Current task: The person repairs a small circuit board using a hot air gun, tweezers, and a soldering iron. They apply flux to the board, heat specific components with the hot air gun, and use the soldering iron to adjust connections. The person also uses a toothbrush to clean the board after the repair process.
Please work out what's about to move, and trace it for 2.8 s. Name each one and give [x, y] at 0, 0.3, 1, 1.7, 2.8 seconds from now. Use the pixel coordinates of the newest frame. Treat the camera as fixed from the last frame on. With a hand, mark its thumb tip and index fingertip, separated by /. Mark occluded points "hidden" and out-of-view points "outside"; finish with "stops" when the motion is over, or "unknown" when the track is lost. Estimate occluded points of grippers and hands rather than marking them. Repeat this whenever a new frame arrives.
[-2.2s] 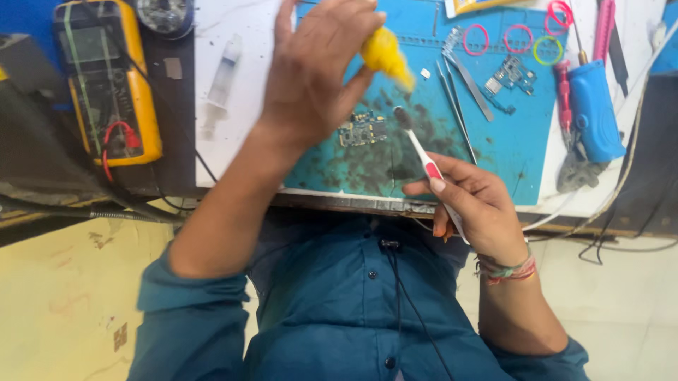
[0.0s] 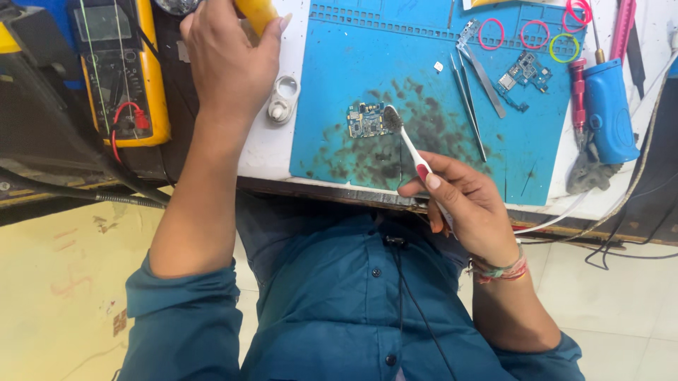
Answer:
white and red toothbrush: [421, 167] [422, 162] [382, 160] [390, 162] [432, 145]
right hand: [431, 177]/[413, 155] [430, 179]/[419, 150] [396, 200]/[383, 161] [410, 202]/[394, 165] [392, 145]/[374, 130]

